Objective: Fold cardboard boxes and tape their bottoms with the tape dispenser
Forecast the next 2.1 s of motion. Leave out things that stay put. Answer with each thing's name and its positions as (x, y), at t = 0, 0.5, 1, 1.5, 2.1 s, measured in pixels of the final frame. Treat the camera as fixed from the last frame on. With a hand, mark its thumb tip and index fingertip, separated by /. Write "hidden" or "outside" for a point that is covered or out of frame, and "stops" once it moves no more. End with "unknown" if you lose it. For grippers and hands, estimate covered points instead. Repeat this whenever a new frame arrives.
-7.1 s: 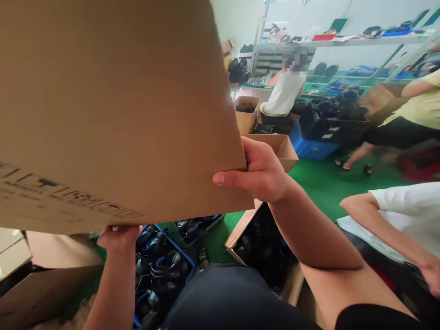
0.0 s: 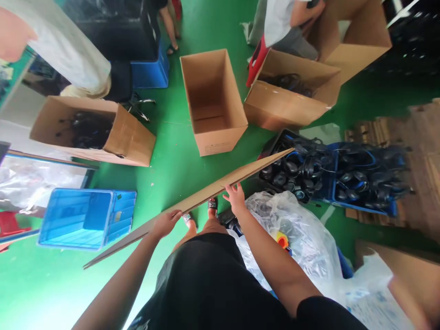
brown cardboard box: (196, 200) (197, 199) (199, 200) (182, 199) (168, 198)
left hand: (181, 215)/(183, 215) (177, 211)/(179, 206) (174, 205)/(175, 203) (155, 174)/(155, 172) (163, 150)/(163, 147)

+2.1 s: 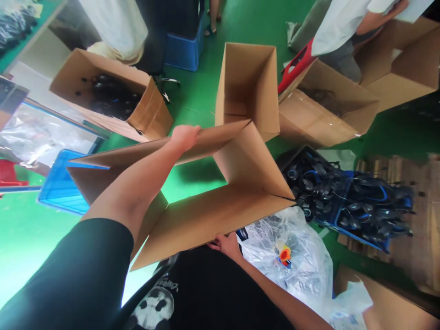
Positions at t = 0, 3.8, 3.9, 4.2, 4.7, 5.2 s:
brown cardboard box: (192, 188) (199, 173) (200, 174) (200, 175) (198, 174) (192, 171)
left hand: (197, 137)/(196, 135) (178, 192)/(166, 178) (176, 194)/(167, 179) (170, 196)/(171, 183) (164, 198)/(165, 186) (151, 221)/(152, 217)
right hand: (213, 235)/(220, 228) (221, 184)/(224, 180) (223, 183)/(226, 180) (229, 181)/(230, 173) unknown

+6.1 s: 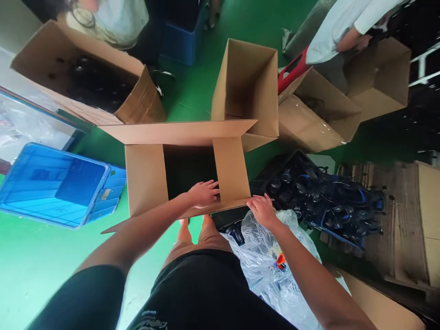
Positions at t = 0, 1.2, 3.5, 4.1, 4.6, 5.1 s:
brown cardboard box: (187, 174) (194, 163) (196, 177) (195, 175) (189, 174) (185, 177)
left hand: (211, 202)/(217, 195) (176, 171)/(176, 162) (186, 195)/(185, 185) (177, 194)/(174, 183) (133, 175)/(130, 181) (133, 176)/(129, 179)
right hand: (249, 204)/(245, 208) (238, 177)/(235, 182) (207, 150)/(208, 148) (203, 170)/(205, 160) (199, 169)/(202, 160) (248, 163)/(246, 168)

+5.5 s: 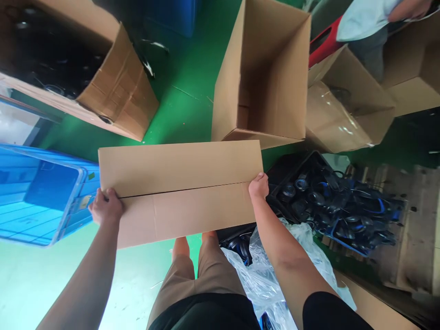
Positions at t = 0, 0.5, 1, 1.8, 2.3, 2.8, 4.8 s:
brown cardboard box: (187, 190) (192, 189) (193, 187) (195, 188) (197, 188) (200, 191) (210, 187)
left hand: (111, 192)/(99, 191) (110, 191)/(89, 192) (188, 194)/(183, 180) (186, 195)/(185, 182) (188, 197)/(186, 186) (191, 197)/(186, 186) (203, 202)/(199, 177)
right hand: (262, 174)/(261, 176) (259, 175)/(265, 172) (258, 175)/(265, 171) (204, 162)/(204, 148) (207, 154)/(207, 144) (206, 161)/(207, 149) (342, 299)/(350, 295)

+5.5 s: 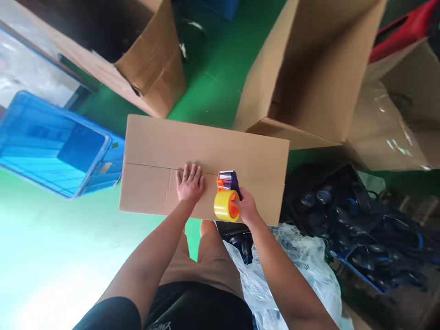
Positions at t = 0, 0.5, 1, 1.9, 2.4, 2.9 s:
brown cardboard box: (203, 171) (195, 168) stops
orange tape dispenser with yellow tape roll: (227, 196) (216, 189) (218, 187) stops
left hand: (202, 179)/(200, 168) (203, 183)/(203, 168) (209, 187)/(203, 170) stops
right hand: (228, 199)/(229, 195) (211, 193)/(216, 187) (222, 190)/(222, 189) (216, 167)/(220, 168) (222, 157)/(223, 158) (226, 176)/(228, 177)

